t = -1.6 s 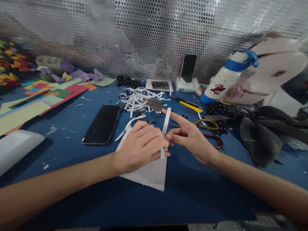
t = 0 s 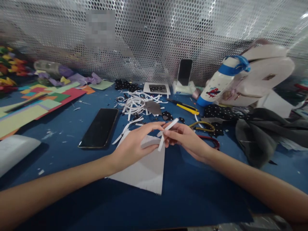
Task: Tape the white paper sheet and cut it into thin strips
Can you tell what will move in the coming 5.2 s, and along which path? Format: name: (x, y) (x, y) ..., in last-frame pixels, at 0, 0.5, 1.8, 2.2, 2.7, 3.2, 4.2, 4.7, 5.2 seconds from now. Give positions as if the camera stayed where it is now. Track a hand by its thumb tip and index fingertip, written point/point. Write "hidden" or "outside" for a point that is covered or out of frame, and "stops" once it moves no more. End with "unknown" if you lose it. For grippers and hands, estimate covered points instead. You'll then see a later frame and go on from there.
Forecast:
white tape roll: (170, 126) (173, 124) (165, 142) (165, 142) (166, 142) (167, 142) (167, 143) (172, 135) (164, 134)
left hand: (161, 144)/(166, 131) (152, 195)/(165, 170) (154, 180)/(158, 179) (154, 179)/(158, 179) (153, 179)/(158, 178) (155, 177)/(155, 177) (154, 175)/(157, 176) (152, 178)/(163, 180) (150, 180)/(162, 179)
right hand: (162, 132)/(163, 133) (172, 136)/(172, 129) (160, 168)/(161, 157) (158, 164)/(159, 156) (159, 166)/(160, 158) (160, 165)/(161, 157) (162, 162)/(160, 157) (166, 152)/(165, 151) (163, 148)/(161, 148)

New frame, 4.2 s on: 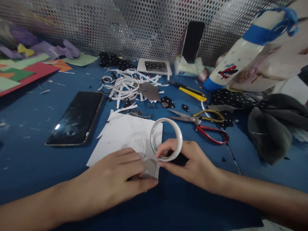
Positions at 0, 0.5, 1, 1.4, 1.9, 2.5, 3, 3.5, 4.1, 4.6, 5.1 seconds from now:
white tape roll: (166, 139) (174, 130) (162, 127) (161, 129) (162, 129) (164, 113) (163, 115) (165, 114) (163, 107) stops
left hand: (149, 182)/(152, 182) (146, 187)/(160, 188) (143, 188)/(159, 186) (146, 186)/(162, 184) (145, 186)/(161, 184) (143, 189)/(159, 186) stops
right hand: (159, 165)/(158, 159) (165, 153)/(163, 151) (161, 145)/(158, 146) (163, 145)/(157, 145) (163, 145)/(157, 144) (159, 132)/(159, 131) (160, 132)/(158, 130) (162, 131)/(160, 130) (158, 125)/(157, 124) (160, 122)/(158, 121) (159, 123)/(159, 121)

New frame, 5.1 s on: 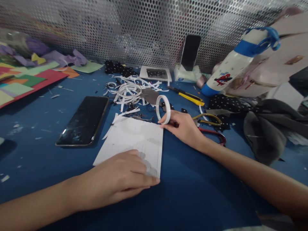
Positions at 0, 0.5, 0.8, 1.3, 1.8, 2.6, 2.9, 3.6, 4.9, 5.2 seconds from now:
white tape roll: (163, 110) (164, 110) (167, 108) (162, 108) (161, 108) (155, 110) (154, 110) (155, 110) (167, 102) (167, 102)
red and yellow handled scissors: (200, 124) (200, 124) (200, 124) (200, 124) (200, 124) (200, 124) (200, 124) (200, 124) (208, 126) (200, 137)
left hand: (147, 186)/(161, 185) (145, 186)/(160, 185) (145, 185)/(160, 186) (144, 185)/(161, 186) (144, 185)/(160, 186) (147, 172)/(164, 169) (151, 174)/(165, 163) (153, 166)/(165, 147) (157, 144)/(166, 141) (157, 144)/(165, 142)
right hand: (161, 125)/(160, 124) (161, 125)/(160, 123) (163, 123)/(161, 121) (161, 123)/(159, 121) (161, 124)/(160, 123) (162, 124)/(163, 125) (162, 124)/(162, 125) (162, 124)/(163, 125) (214, 135)/(217, 131) (202, 147)/(210, 145)

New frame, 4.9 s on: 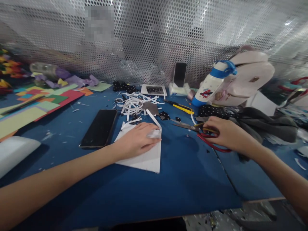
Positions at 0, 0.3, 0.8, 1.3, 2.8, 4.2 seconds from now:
white paper sheet: (142, 154) (142, 154) (142, 154) (142, 154) (142, 167) (165, 171)
red and yellow handled scissors: (196, 129) (190, 138) (183, 137) (184, 129) (181, 127) (181, 127)
left hand: (157, 143)/(163, 141) (156, 143)/(163, 142) (156, 144)/(163, 142) (156, 144)/(162, 143) (127, 188)/(143, 145) (148, 187)/(168, 167)
right hand: (201, 136)/(204, 133) (192, 145)/(198, 144) (183, 143)/(189, 143) (185, 138)/(189, 133) (166, 153)/(159, 146) (176, 107)/(178, 105)

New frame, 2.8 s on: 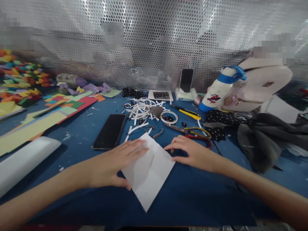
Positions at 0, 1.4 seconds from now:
white paper sheet: (148, 171) (170, 176)
left hand: (132, 190)/(148, 149) (153, 191)/(173, 173)
right hand: (171, 159)/(165, 150) (183, 112)/(184, 110)

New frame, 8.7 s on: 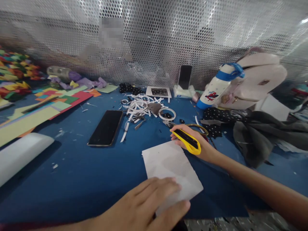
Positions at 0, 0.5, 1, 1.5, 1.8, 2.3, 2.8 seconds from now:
white paper sheet: (171, 171) (171, 169) (160, 168) (157, 176) (159, 169) (153, 158) (156, 167)
yellow utility knife: (186, 139) (208, 139) (190, 133) (194, 129) (196, 131) (185, 130) (189, 145)
left hand: (164, 225)/(179, 208) (133, 200)/(169, 190) (124, 174)/(150, 176) (149, 172)/(167, 165) (155, 171)/(165, 158) (152, 143)/(149, 134) (156, 148)/(146, 154)
right hand: (176, 143)/(173, 133) (190, 139)/(188, 140) (177, 131)/(171, 126) (173, 124)/(172, 125) (171, 129)/(172, 131) (168, 136)/(167, 132) (168, 150)/(166, 143)

